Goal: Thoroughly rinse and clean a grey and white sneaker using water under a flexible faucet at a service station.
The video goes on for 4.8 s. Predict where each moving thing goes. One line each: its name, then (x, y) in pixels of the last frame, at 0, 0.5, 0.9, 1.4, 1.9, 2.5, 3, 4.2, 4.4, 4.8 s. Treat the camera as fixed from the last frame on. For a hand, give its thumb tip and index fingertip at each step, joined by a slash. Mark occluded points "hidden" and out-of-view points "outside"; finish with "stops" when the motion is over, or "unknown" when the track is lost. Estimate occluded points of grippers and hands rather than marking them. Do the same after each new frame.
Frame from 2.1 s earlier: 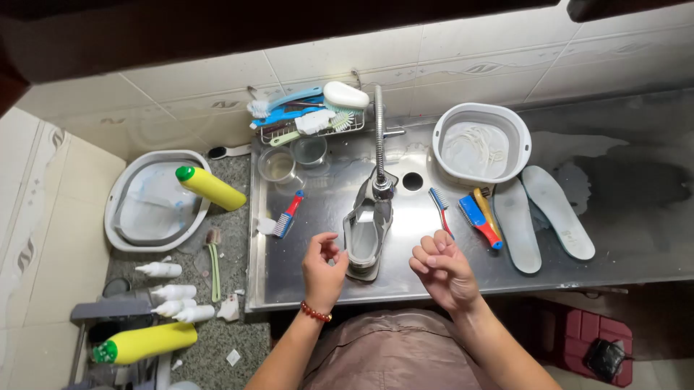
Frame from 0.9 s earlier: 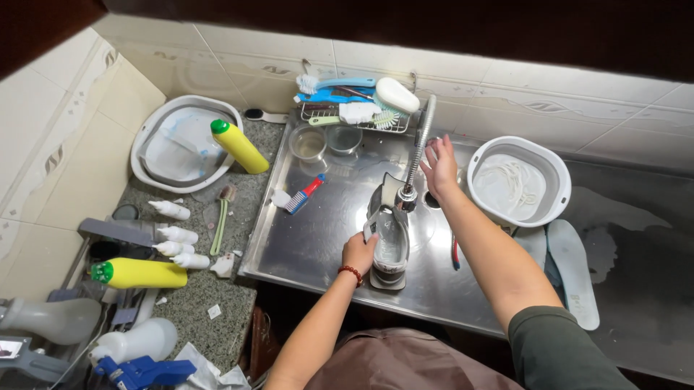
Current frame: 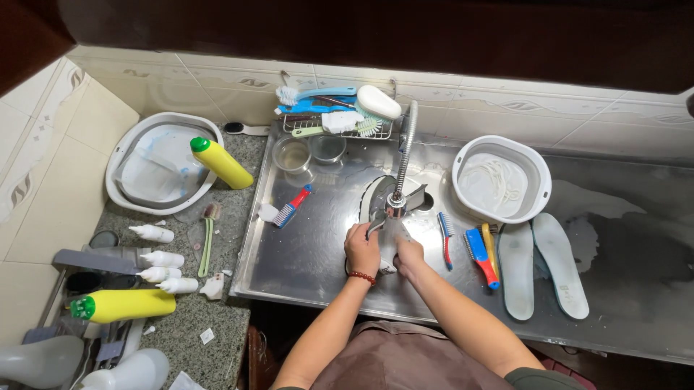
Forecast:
grey and white sneaker: (380, 217) (382, 235) (398, 233) (412, 232) (416, 239) (404, 248) (387, 239) (378, 203) (377, 202) (377, 208)
left hand: (375, 229)/(374, 225) (371, 241)/(352, 222) (377, 232)/(374, 225) (382, 222)/(390, 224) (388, 233)/(391, 235) (385, 234)/(381, 233) (375, 224)/(370, 223) (391, 246)/(364, 210) (384, 249)/(360, 212) (359, 225)/(348, 212)
right hand: (396, 235)/(395, 237) (401, 238)/(402, 239) (411, 238)/(416, 240) (425, 237)/(432, 239) (431, 240)/(437, 246) (424, 247)/(426, 247) (407, 240)/(410, 229) (382, 247)/(383, 244) (377, 242)/(376, 234) (384, 250)/(383, 253)

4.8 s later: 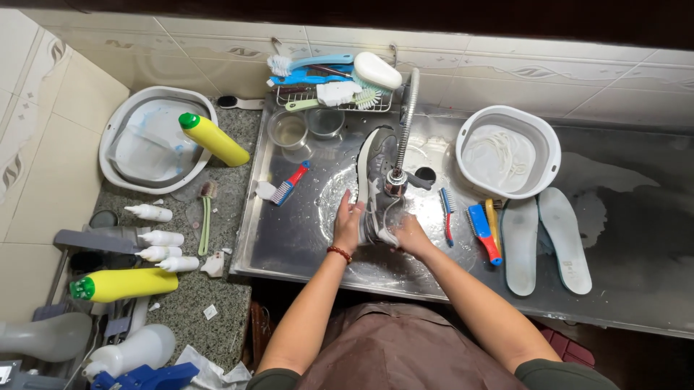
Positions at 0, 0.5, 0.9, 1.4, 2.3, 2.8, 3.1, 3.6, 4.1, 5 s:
grey and white sneaker: (378, 186) (370, 196) (368, 204) (366, 210) (372, 206) (378, 210) (381, 209) (370, 207) stops
left hand: (360, 204)/(349, 190) (360, 207)/(368, 211) (356, 213)/(368, 220) (358, 221)/(366, 230) (364, 214)/(355, 205) (369, 217)/(382, 225) (371, 215)/(383, 225) (353, 202)/(374, 204) (356, 202)/(377, 207) (358, 200)/(371, 204)
right hand: (385, 228)/(384, 232) (385, 222)/(384, 220) (387, 210)/(388, 206) (390, 210)/(389, 213) (384, 197)/(376, 197) (368, 206)/(369, 199) (369, 194)/(368, 187) (375, 185)/(369, 182) (373, 212)/(371, 198) (366, 216)/(364, 199)

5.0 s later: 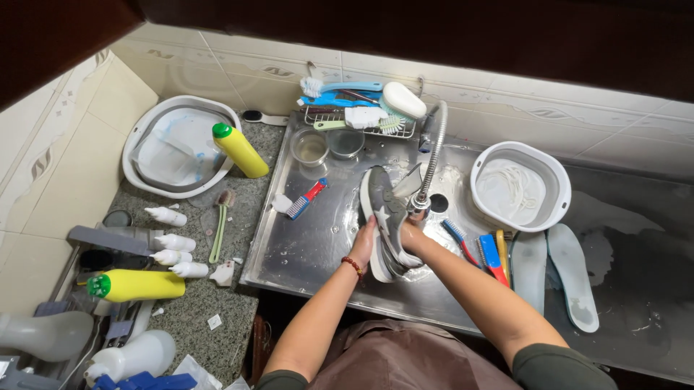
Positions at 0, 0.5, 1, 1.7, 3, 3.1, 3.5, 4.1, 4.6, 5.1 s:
grey and white sneaker: (385, 223) (381, 223) (373, 230) (383, 217) (417, 211) (422, 210) (440, 213) (446, 210) (434, 227) (397, 210)
left hand: (371, 216)/(382, 222) (366, 218)/(379, 219) (357, 226)/(378, 225) (369, 218)/(385, 217) (407, 242)/(405, 239) (402, 236)/(400, 232) (419, 226)/(412, 234) (410, 215)/(422, 227) (414, 220)/(409, 223) (399, 230)/(394, 223)
right hand: (377, 233)/(375, 216) (378, 231)/(375, 218) (390, 269)/(382, 264) (402, 244)/(401, 246) (437, 234)/(434, 230) (441, 234)/(441, 236) (462, 241)/(459, 231) (469, 236)/(469, 231) (451, 233)/(453, 241) (406, 244)/(403, 238)

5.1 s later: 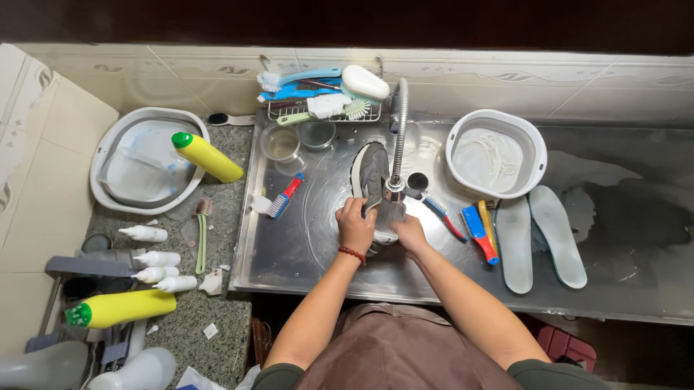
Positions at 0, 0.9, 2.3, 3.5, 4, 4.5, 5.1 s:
grey and white sneaker: (373, 191) (369, 190) (377, 220) (392, 225) (394, 228) (413, 238) (400, 230)
left hand: (374, 210)/(368, 204) (358, 206)/(348, 189) (360, 224)/(385, 233) (382, 235)/(383, 232) (391, 250)/(399, 240) (379, 188)/(382, 185) (379, 194)/(381, 191)
right hand: (387, 223)/(384, 218) (373, 228)/(374, 231) (402, 210)/(398, 205) (389, 226)/(384, 220) (387, 228)/(382, 222) (401, 238)/(398, 230) (411, 196)/(392, 193)

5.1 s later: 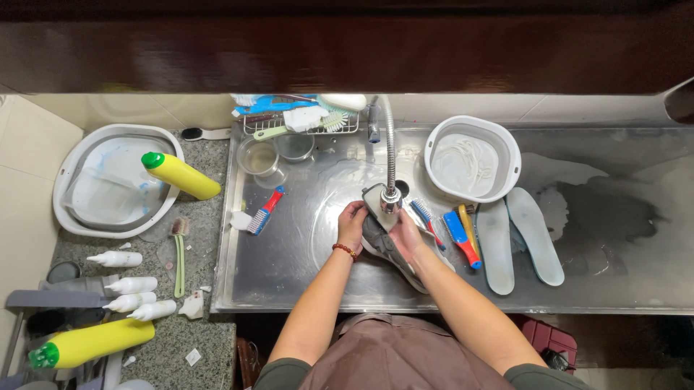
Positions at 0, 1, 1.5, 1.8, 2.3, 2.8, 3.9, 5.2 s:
grey and white sneaker: (388, 241) (421, 251) (428, 258) (399, 242) (376, 238) (353, 223) (354, 214) (362, 235)
flexible chrome faucet: (390, 149) (390, 149) (390, 149) (390, 149) (390, 149) (390, 149) (390, 149) (367, 148)
left hand: (366, 206)/(368, 203) (392, 211)/(392, 211) (386, 200)/(391, 211) (368, 198)/(374, 197) (326, 215)/(346, 211) (286, 203)/(309, 200) (341, 226)/(327, 211) (347, 229)/(373, 234)
right hand: (397, 206)/(379, 204) (415, 225)/(402, 225) (396, 234)/(385, 233) (398, 218)/(380, 220) (370, 213)/(355, 219) (402, 221)/(408, 210) (372, 247)/(370, 249) (354, 199)/(352, 187)

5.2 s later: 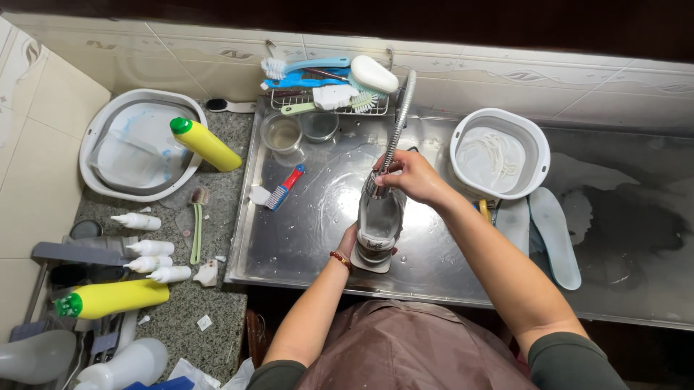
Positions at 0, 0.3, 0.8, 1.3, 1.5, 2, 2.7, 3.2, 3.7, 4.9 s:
grey and white sneaker: (380, 219) (375, 208) (363, 195) (353, 185) (352, 176) (359, 177) (351, 175) (370, 182) (382, 199) (383, 231)
left hand: (365, 212)/(391, 219) (361, 206)/(379, 205) (349, 201)/(359, 196) (340, 196)/(342, 181) (340, 188)/(338, 170) (346, 192)/(337, 170) (340, 189)/(336, 174) (362, 215)/(358, 194) (367, 215)/(359, 215) (368, 205)/(364, 213)
right hand: (378, 181)/(377, 168) (385, 188)/(381, 175) (383, 183)/(382, 172) (384, 183)/(379, 172) (391, 183)/(383, 173) (379, 215)/(382, 222) (369, 210)/(368, 214) (390, 205)/(396, 193) (401, 206)/(398, 199) (402, 222)/(403, 233)

